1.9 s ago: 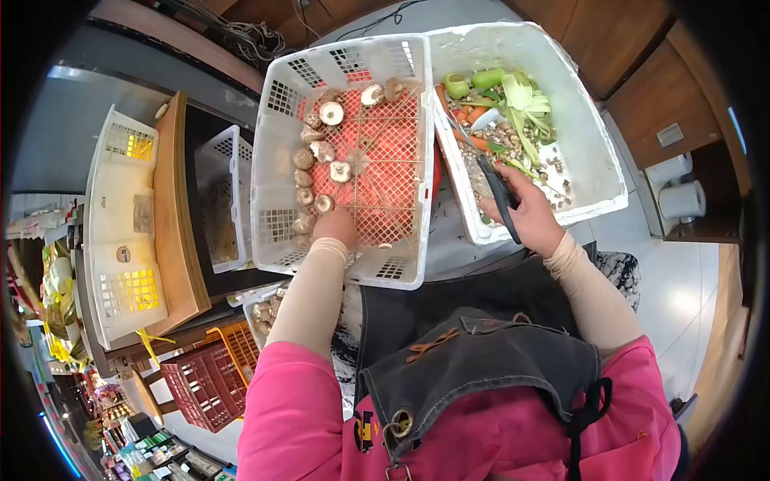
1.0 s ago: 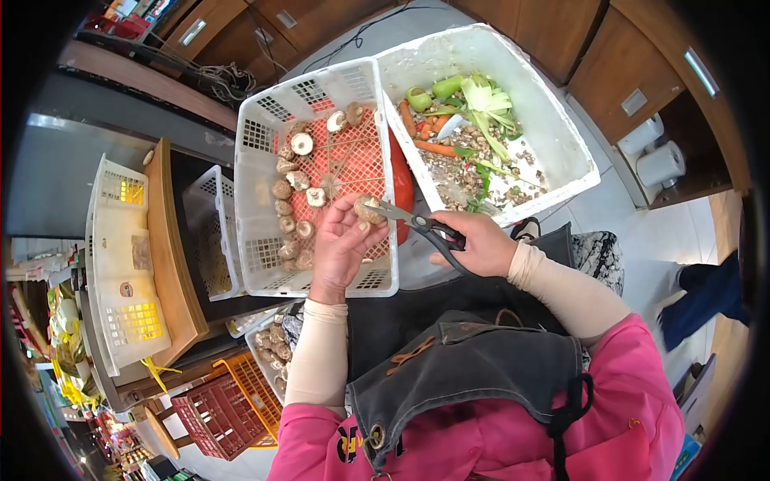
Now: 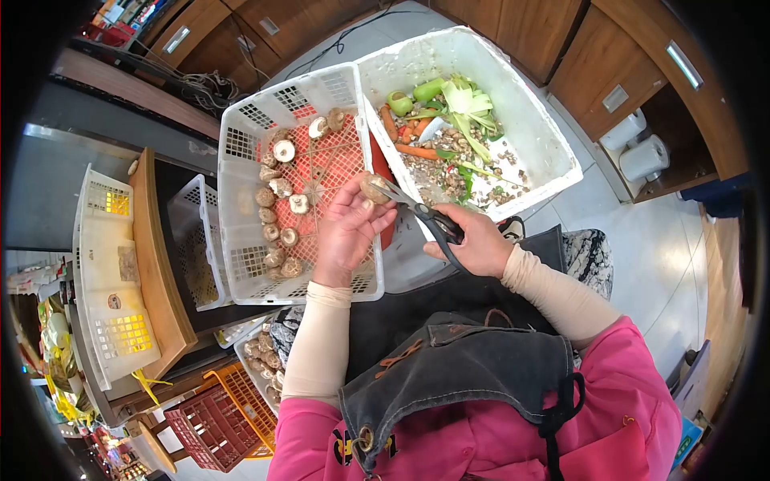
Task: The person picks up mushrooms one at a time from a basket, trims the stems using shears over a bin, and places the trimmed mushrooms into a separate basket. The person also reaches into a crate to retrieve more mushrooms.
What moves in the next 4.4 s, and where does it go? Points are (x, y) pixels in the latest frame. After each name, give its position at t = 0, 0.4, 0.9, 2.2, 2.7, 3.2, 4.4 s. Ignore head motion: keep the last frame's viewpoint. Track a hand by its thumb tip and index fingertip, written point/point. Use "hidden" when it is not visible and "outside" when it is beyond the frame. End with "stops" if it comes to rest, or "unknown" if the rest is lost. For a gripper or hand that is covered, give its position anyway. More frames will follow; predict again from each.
black-handled shears: (425, 213) (434, 213) (450, 201) (426, 242) (432, 246) (449, 242) (421, 213)
small brown mushroom: (375, 189) (394, 187) (227, 330) hidden hidden hidden hidden
left hand: (366, 201)/(367, 175) (388, 194)/(390, 173) (226, 343)/(216, 323) (342, 333)/(333, 324) (326, 397)/(313, 391) (279, 340)/(251, 333) (238, 342)/(228, 337)
right hand: (428, 250)/(434, 220) (438, 246)/(444, 222) (442, 222)/(446, 202) (406, 232)/(412, 234) (407, 229)/(411, 230) (430, 234)/(439, 237) (412, 226)/(423, 226)

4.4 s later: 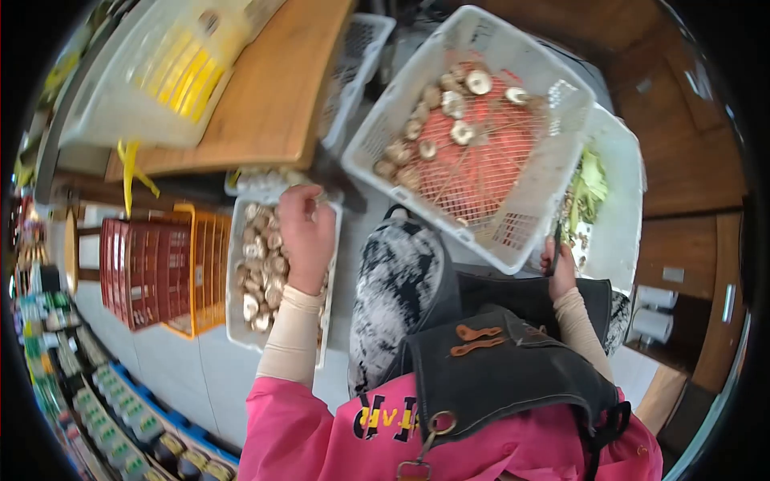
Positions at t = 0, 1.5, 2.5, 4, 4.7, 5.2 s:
black-handled shears: (558, 236) (589, 233) (587, 217) (595, 230) (602, 229) (606, 232)
large cracked-cap mushroom: hidden (556, 181) (569, 169) (585, 182) (587, 185) (584, 195)
left hand: (323, 206)/(318, 192) (544, 200)/(547, 191) (567, 190)/(574, 148) (584, 203)/(588, 166) (585, 190)/(591, 167) (585, 194)/(592, 180)
right hand: (548, 238)/(547, 243) (577, 270)/(597, 241) (580, 247)/(591, 229) (587, 253)/(598, 237) (593, 257)/(615, 231) (602, 257)/(620, 232)

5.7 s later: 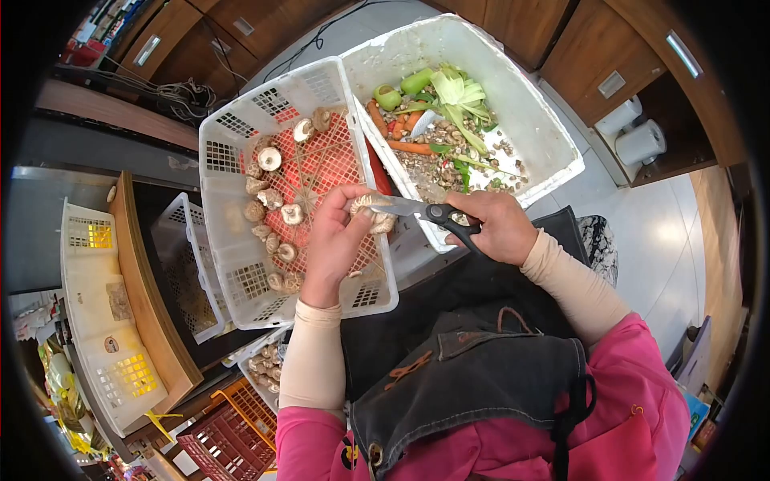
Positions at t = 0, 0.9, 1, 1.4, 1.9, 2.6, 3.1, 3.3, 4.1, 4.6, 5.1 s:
black-handled shears: (436, 213) (461, 196) (449, 203) (419, 226) (417, 274) (472, 219) (456, 233) (452, 233) (462, 181) (426, 180) (387, 224)
large cracked-cap mushroom: (372, 213) (364, 225) (355, 240) (344, 300) (358, 297) (391, 232) (383, 235) (383, 236) hidden hidden hidden
brown mushroom with white underside: (286, 251) (286, 251) (286, 251) (286, 251) (286, 251) (286, 251) (286, 251) (286, 251) (286, 251) (287, 251) (315, 216)
left hand: (370, 213)/(371, 192) (366, 223)/(401, 208) (358, 237)/(392, 224) (335, 285)/(368, 268) (353, 279)/(378, 259) (392, 224)/(416, 210) (381, 232)/(384, 215) (383, 231)/(386, 213) (261, 399)/(245, 395) (285, 249)/(280, 256) (318, 223)/(304, 208)
right hand: (452, 239)/(449, 207) (462, 232)/(464, 201) (456, 242)/(458, 207) (432, 270)/(424, 223) (444, 301)/(424, 254) (481, 265)/(481, 208) (474, 260)/(473, 220) (464, 260)/(466, 224) (448, 206)/(451, 185) (415, 207)/(421, 185) (407, 258)/(402, 215)

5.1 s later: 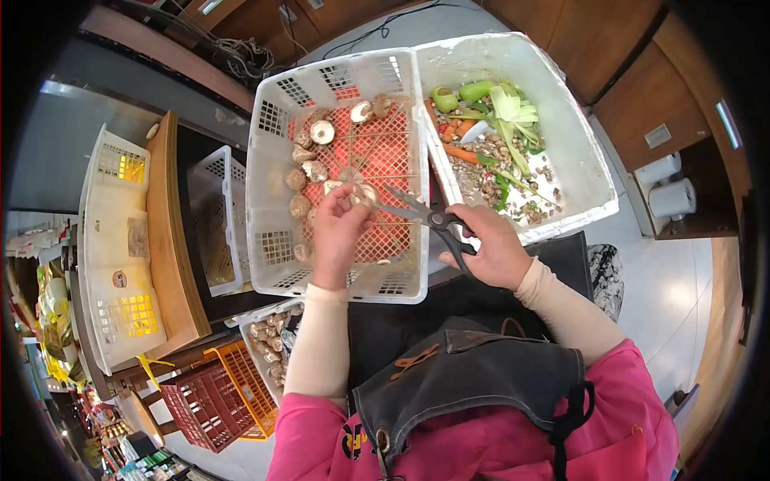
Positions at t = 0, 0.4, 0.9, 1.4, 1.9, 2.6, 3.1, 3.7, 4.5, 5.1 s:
black-handled shears: (437, 219) (456, 232) (489, 240) (493, 227) (467, 209) (468, 196) (435, 241) (490, 229) (503, 195) (474, 199)
brown mushroom with white underside: (363, 196) (397, 214) (448, 198) (327, 257) (258, 356) hidden hidden hidden hidden hidden
brown mushroom with thick stem: (319, 257) (319, 257) (319, 257) (319, 257) (319, 257) (334, 240) (351, 219) (460, 203) hidden hidden
left hand: (366, 204)/(354, 186) (412, 231)/(387, 202) (458, 216)/(438, 186) (338, 269)/(343, 232) (262, 360)/(264, 351) (326, 252)/(321, 248) (330, 221)/(346, 200) (447, 209)/(453, 177) (261, 358)/(243, 346) (345, 196)/(330, 194)
right hand: (448, 256)/(453, 214) (469, 263)/(474, 221) (489, 275)/(496, 251) (484, 253)/(487, 227) (461, 237)/(466, 218) (457, 224)/(468, 198) (444, 283)/(450, 236) (486, 268)/(494, 232) (483, 220)/(493, 194) (464, 232)/(479, 194)

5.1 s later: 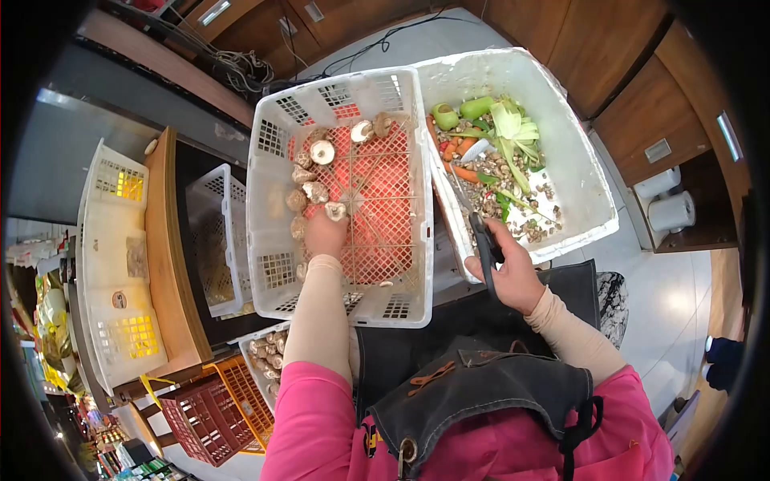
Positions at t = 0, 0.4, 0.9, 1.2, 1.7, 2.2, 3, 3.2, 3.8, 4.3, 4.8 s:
black-handled shears: (478, 228) (454, 238) (469, 232) (469, 230) (478, 247) (516, 253) (512, 254) (508, 248) (475, 244) (464, 237) (470, 258)
squarish mushroom with white underside: (336, 212) (358, 200) (366, 195) (364, 190) (417, 207) (474, 199) (430, 242) (378, 280) hidden hidden hidden
round brown mushroom: (319, 240) (319, 240) (319, 240) (319, 240) (319, 240) (319, 240) (319, 240) (319, 240) (319, 240) (334, 215) (407, 231)
left hand: (346, 218)/(330, 216) (355, 223)/(339, 205) (380, 204)/(355, 193) (377, 191)/(366, 184) (419, 231)/(412, 186) (481, 216)/(470, 176) (400, 231)/(450, 242) (347, 278)/(389, 268) (307, 287)/(293, 272) (339, 218)/(332, 207) (404, 254)/(393, 206)
right hand: (467, 263)/(482, 222) (455, 279)/(465, 235) (468, 274)/(482, 229) (467, 271)/(481, 228) (483, 287)/(495, 245) (509, 292)/(520, 270) (504, 298)/(515, 251) (497, 280)/(506, 242) (466, 277)/(478, 238) (461, 277)/(470, 232) (475, 296)/(485, 251)

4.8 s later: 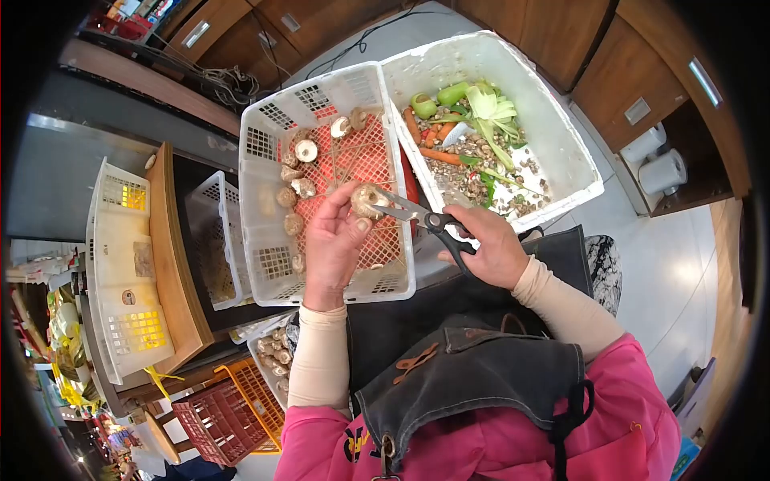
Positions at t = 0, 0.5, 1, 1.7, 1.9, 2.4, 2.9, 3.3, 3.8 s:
black-handled shears: (434, 221) (463, 223) (491, 204) (451, 190) (442, 200) (421, 224) (453, 225) (469, 219) (473, 221)
round brown mushroom: (369, 201) (412, 199) (311, 245) hidden hidden hidden hidden hidden hidden
small brown mushroom: (298, 262) (298, 262) hidden hidden hidden (345, 215) (392, 209) (418, 191) (422, 202)
left hand: (367, 220)/(355, 181) (404, 205)/(407, 176) (315, 260)/(306, 232) (306, 258)/(303, 258) (303, 253)/(303, 253) (352, 224)/(342, 206) (394, 230)/(379, 183) (409, 209)/(416, 170) (404, 212)/(428, 177)
right hand: (445, 258)/(448, 213) (471, 253)/(478, 218) (479, 229)/(490, 198) (443, 220)/(458, 190) (438, 230)/(447, 196) (432, 257)/(433, 217) (469, 250)/(470, 215) (475, 253)/(480, 214) (489, 244)/(488, 211)

